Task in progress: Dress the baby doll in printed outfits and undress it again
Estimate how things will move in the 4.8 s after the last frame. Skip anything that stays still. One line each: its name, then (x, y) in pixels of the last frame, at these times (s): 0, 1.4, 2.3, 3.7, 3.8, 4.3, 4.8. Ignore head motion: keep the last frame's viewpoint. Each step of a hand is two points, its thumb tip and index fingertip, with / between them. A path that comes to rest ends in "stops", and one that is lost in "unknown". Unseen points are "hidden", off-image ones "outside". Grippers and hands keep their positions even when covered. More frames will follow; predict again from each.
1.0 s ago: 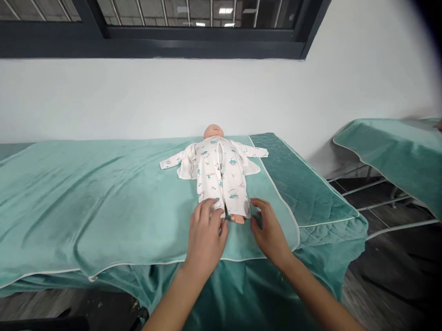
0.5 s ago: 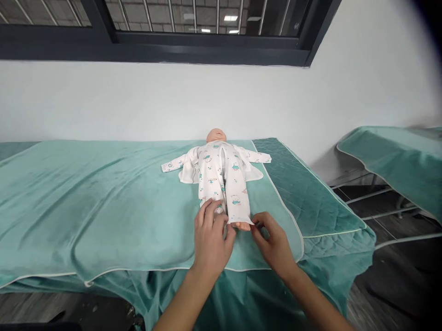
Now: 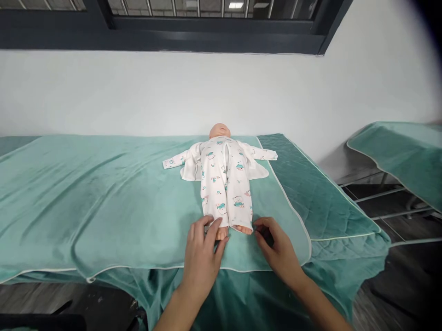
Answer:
left hand: (223, 236)/(221, 219) (217, 235)/(225, 228) (202, 220)/(202, 208) (206, 175)/(208, 172) (205, 176)/(207, 174) (199, 187)/(202, 189) (194, 183)/(198, 188)
right hand: (258, 232)/(255, 225) (235, 229)/(230, 227) (251, 210)/(245, 203) (236, 184)/(233, 181) (237, 183)/(234, 181) (239, 185)/(237, 186) (248, 173)/(246, 179)

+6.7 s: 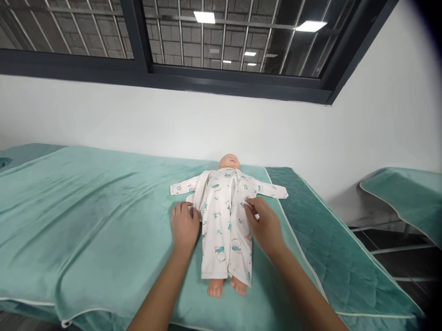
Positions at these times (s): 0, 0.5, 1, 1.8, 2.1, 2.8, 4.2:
left hand: (193, 208)/(193, 205) (193, 209)/(194, 207) (193, 209)/(195, 208) (194, 209)/(196, 207) (194, 209)/(195, 207) (192, 194)/(193, 196) (214, 204)/(217, 208)
right hand: (249, 207)/(244, 207) (242, 186)/(241, 189) (238, 171)/(238, 174) (233, 231)/(234, 207) (253, 238)/(251, 219) (261, 236)/(255, 226) (263, 230)/(258, 222)

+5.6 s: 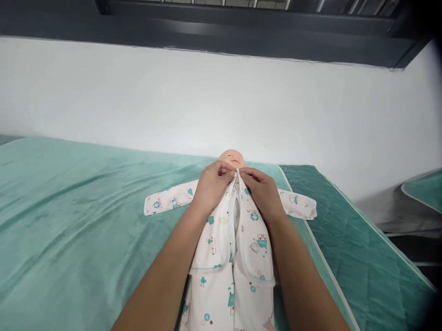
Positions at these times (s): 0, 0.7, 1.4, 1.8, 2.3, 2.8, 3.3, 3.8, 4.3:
left hand: (234, 173)/(235, 171) (237, 177)/(234, 168) (232, 179)/(239, 175) (228, 177)/(239, 176) (224, 178)/(234, 176) (228, 197)/(230, 197) (236, 197)/(237, 203) (238, 200)/(240, 201) (240, 201)/(237, 198)
right hand: (242, 173)/(236, 172) (233, 182)/(236, 176) (239, 179)/(238, 176) (246, 180)/(239, 181) (242, 187)/(234, 181) (242, 194)/(247, 200) (243, 198)/(242, 203) (246, 198)/(242, 199) (245, 201)/(238, 197)

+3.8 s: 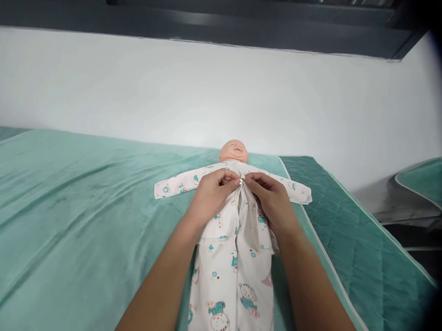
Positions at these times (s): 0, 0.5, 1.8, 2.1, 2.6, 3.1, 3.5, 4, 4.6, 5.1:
left hand: (241, 180)/(242, 181) (243, 180)/(239, 179) (241, 173)/(244, 164) (238, 176)/(240, 164) (240, 176)/(241, 164) (236, 175)/(238, 164) (236, 174)/(238, 163) (236, 174)/(239, 164) (235, 174)/(239, 164) (240, 206)/(233, 209)
right hand: (248, 178)/(244, 180) (246, 181)/(240, 179) (251, 175)/(249, 165) (242, 176)/(238, 166) (241, 176)/(236, 165) (242, 175)/(239, 167) (243, 176)/(241, 166) (243, 176)/(237, 167) (258, 171)/(252, 172) (245, 210)/(261, 221)

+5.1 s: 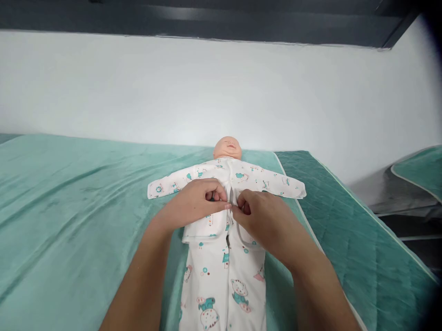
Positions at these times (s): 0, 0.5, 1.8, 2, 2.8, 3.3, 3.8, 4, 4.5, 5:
left hand: (230, 203)/(224, 206) (233, 193)/(227, 199) (234, 200)/(231, 197) (236, 205)/(230, 198) (229, 198)/(230, 196) (226, 204)/(229, 200) (227, 203)/(223, 212) (218, 182)/(218, 192) (189, 180)/(199, 162) (154, 198)/(155, 181)
right hand: (236, 207)/(251, 217) (233, 191)/(237, 207) (237, 186)/(236, 200) (236, 189)/(235, 204) (233, 202)/(234, 199) (233, 200)/(234, 199) (234, 199)/(234, 200) (236, 196)/(238, 197) (245, 180)/(239, 168) (290, 199)/(293, 185)

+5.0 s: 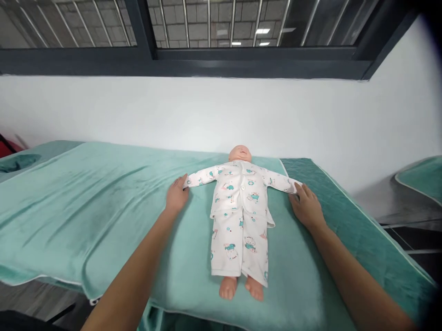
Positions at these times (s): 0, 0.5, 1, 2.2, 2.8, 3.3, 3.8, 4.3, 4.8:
left hand: (185, 187)/(186, 176) (177, 182)/(184, 170) (176, 182)/(183, 175) (214, 271)/(218, 271) (232, 295)/(240, 285) (243, 277)/(249, 269) (244, 288)/(253, 288) (241, 292)/(249, 291) (239, 290)/(247, 286)
right hand: (290, 192)/(293, 182) (293, 193)/(297, 187) (301, 196)/(299, 190) (245, 276)/(240, 277) (271, 294)/(273, 276) (271, 291)/(270, 290) (277, 300)/(274, 295) (261, 300)/(265, 293) (260, 296)/(266, 294)

